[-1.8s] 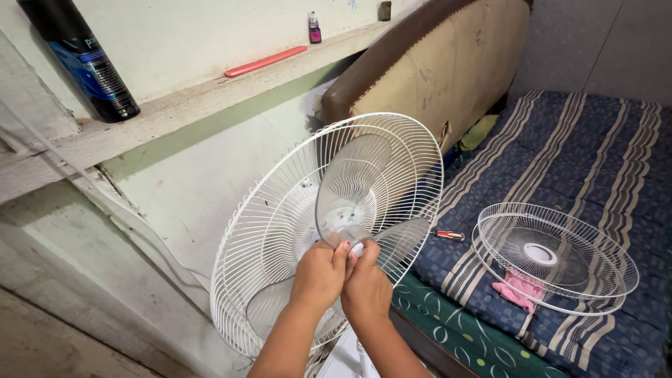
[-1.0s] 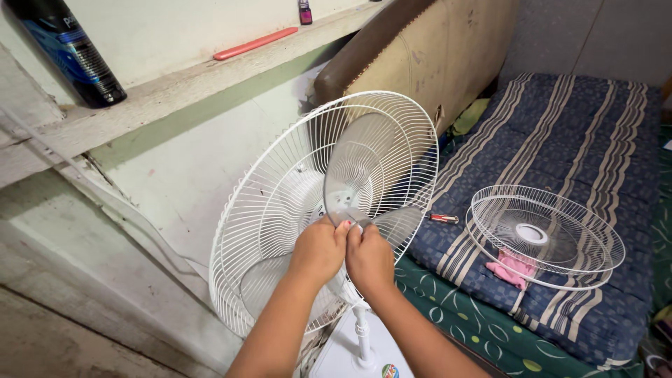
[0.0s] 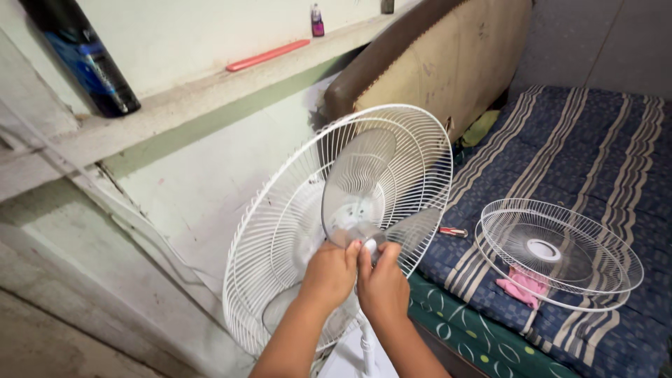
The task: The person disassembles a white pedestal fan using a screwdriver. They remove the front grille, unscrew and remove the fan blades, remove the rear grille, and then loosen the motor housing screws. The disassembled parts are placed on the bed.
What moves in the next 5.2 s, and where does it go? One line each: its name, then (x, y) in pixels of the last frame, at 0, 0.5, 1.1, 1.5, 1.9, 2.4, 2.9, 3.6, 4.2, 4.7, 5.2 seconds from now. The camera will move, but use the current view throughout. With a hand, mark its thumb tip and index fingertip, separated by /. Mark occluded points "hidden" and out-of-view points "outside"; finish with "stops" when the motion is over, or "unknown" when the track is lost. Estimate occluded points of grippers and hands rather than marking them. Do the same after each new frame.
left hand: (357, 241)/(349, 255) (357, 242)/(353, 256) (354, 237)/(350, 255) (355, 236)/(350, 248) (358, 240)/(350, 248) (363, 238)/(364, 233) (362, 238)/(358, 237) (361, 240)/(361, 233) (360, 243)/(360, 238) stops
right hand: (363, 247)/(381, 248) (360, 252)/(376, 252) (367, 243)/(359, 259) (363, 249)/(374, 258) (389, 251)/(380, 266) (364, 258)/(376, 241) (363, 257)/(372, 249) (366, 254)/(376, 241) (368, 251)/(372, 258) (368, 250)/(381, 255) (359, 258)/(373, 266)

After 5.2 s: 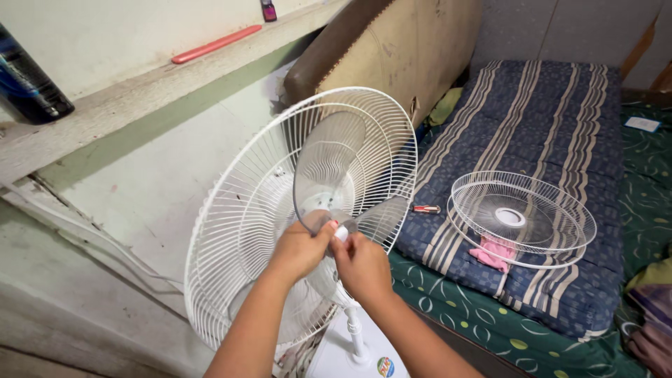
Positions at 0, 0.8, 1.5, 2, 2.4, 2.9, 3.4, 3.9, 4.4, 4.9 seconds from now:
small white blade cap: (341, 233) (340, 234) (340, 236) (343, 236) (341, 234) (347, 235) (387, 234) (498, 197) (537, 237) (518, 208)
translucent grey three-blade fan propeller: (337, 225) (335, 226) (335, 227) (338, 228) (339, 225) (340, 226) (332, 250) stops
left hand: (334, 223)/(332, 224) (334, 225)/(331, 225) (335, 224)/(331, 222) (335, 226)/(334, 226) (337, 223)/(335, 222) (337, 224)/(334, 223) (346, 247)/(315, 242) (481, 199)/(477, 192) (483, 227)/(475, 224) (478, 214)/(468, 213)
right hand: (332, 239)/(347, 245) (350, 256)/(350, 238) (339, 249)/(350, 234) (353, 234)/(355, 240) (350, 250)/(354, 228) (339, 245)/(355, 234) (379, 241)/(390, 232) (494, 202)/(501, 196) (533, 242)/(539, 238) (514, 234)/(512, 237)

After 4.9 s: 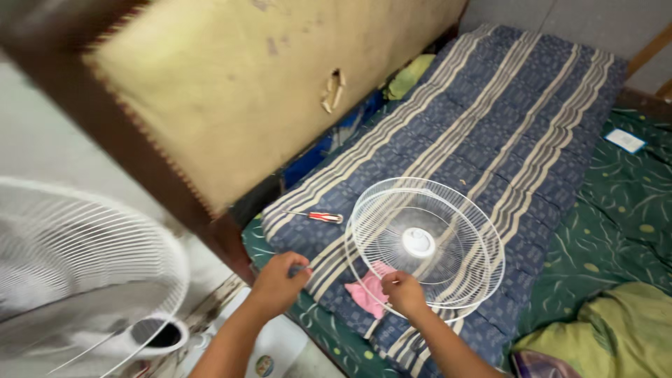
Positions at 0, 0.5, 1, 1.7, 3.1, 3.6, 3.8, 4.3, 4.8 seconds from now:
translucent grey three-blade fan propeller: (63, 331) (63, 331) (11, 284) (22, 302) (427, 229) (438, 235) (429, 246) (427, 247) (423, 239)
left hand: (310, 272)/(304, 264) (117, 367)/(120, 347) outside outside (260, 285)/(264, 272) (345, 245)/(342, 239) (344, 243)/(342, 238) (328, 236)/(329, 229) (313, 223)/(314, 219)
right hand: (385, 282)/(384, 284) (128, 335)/(135, 344) outside outside (425, 231)/(440, 224) (452, 230)/(472, 223) (441, 241)/(453, 241) (433, 248)/(444, 250) (414, 208)/(414, 207)

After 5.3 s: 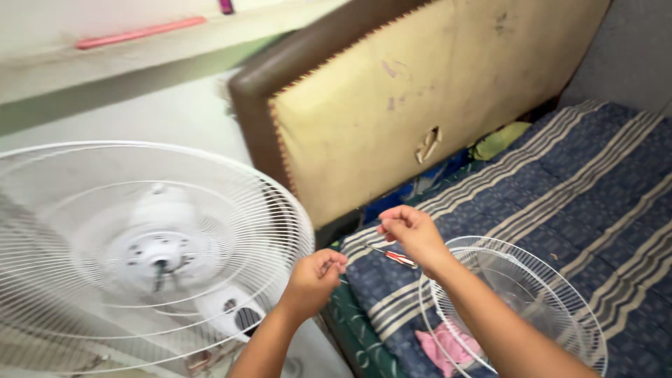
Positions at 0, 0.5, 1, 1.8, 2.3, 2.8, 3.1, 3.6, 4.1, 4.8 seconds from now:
white plastic grille lock nut: (160, 257) (160, 257) (160, 257) (165, 251) (158, 253) (151, 255) (157, 258) (139, 258) (147, 259) (151, 256)
left hand: (341, 265)/(347, 261) (134, 309)/(145, 301) outside outside outside outside outside outside outside outside
right hand: (387, 221)/(383, 219) (200, 276)/(198, 275) (188, 256)/(182, 266) (165, 239)/(172, 251) (136, 249)/(170, 251) (132, 256)/(172, 249) (149, 253)/(176, 258) (126, 267)/(141, 245) (155, 241)/(159, 249) (205, 228)/(191, 236)

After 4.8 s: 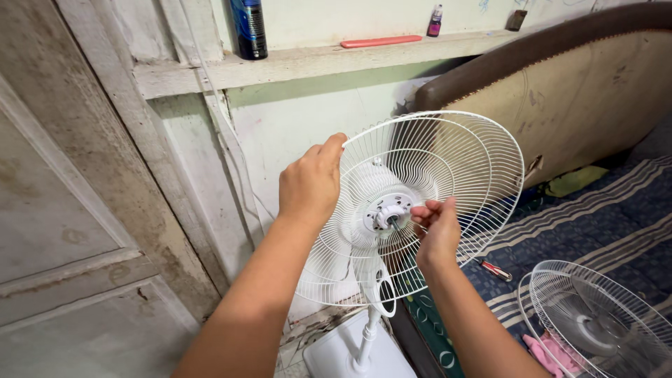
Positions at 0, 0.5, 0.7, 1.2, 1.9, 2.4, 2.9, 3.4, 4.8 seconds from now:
right hand: (454, 201)/(430, 207) (436, 200)/(420, 208) (402, 210)/(394, 219) (381, 238)/(388, 219) (378, 213)/(410, 213) (381, 235)/(386, 215) (373, 222)/(400, 214) (382, 210)/(406, 215) (390, 235)/(375, 223)

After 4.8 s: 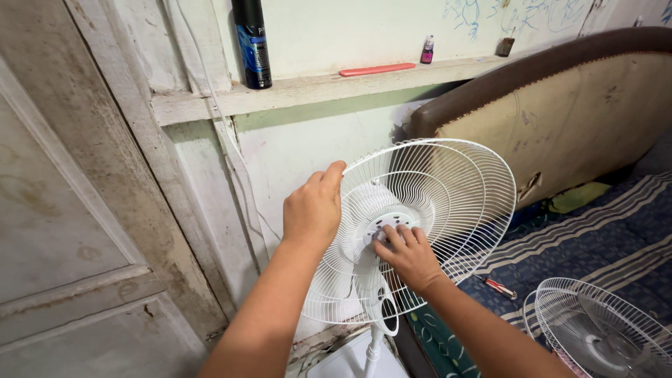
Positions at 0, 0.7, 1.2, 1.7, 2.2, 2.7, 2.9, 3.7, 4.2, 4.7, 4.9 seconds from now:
white rear fan grille: (388, 229) (387, 227) (389, 236) (389, 236) (389, 236) (389, 236) (393, 237) (421, 270) (613, 334) (641, 340) (629, 348)
white plastic grille lock nut: (386, 235) (387, 233) (491, 312) outside outside stops
left hand: (337, 181)/(341, 166) (339, 179)/(339, 165) (447, 289)/(451, 268) (534, 318)/(529, 317) (524, 289)/(519, 289) (400, 262)/(389, 260) (311, 249)/(276, 242) (311, 262)/(306, 262) (505, 278)/(484, 251) (600, 298)/(592, 295) (568, 298)/(567, 300)
right hand: (391, 252)/(376, 240) (386, 259)/(376, 249) (498, 307)/(505, 305) outside (591, 302)/(586, 300) (483, 224)/(499, 212) (497, 197)/(506, 192) (538, 222)/(532, 223) outside outside outside

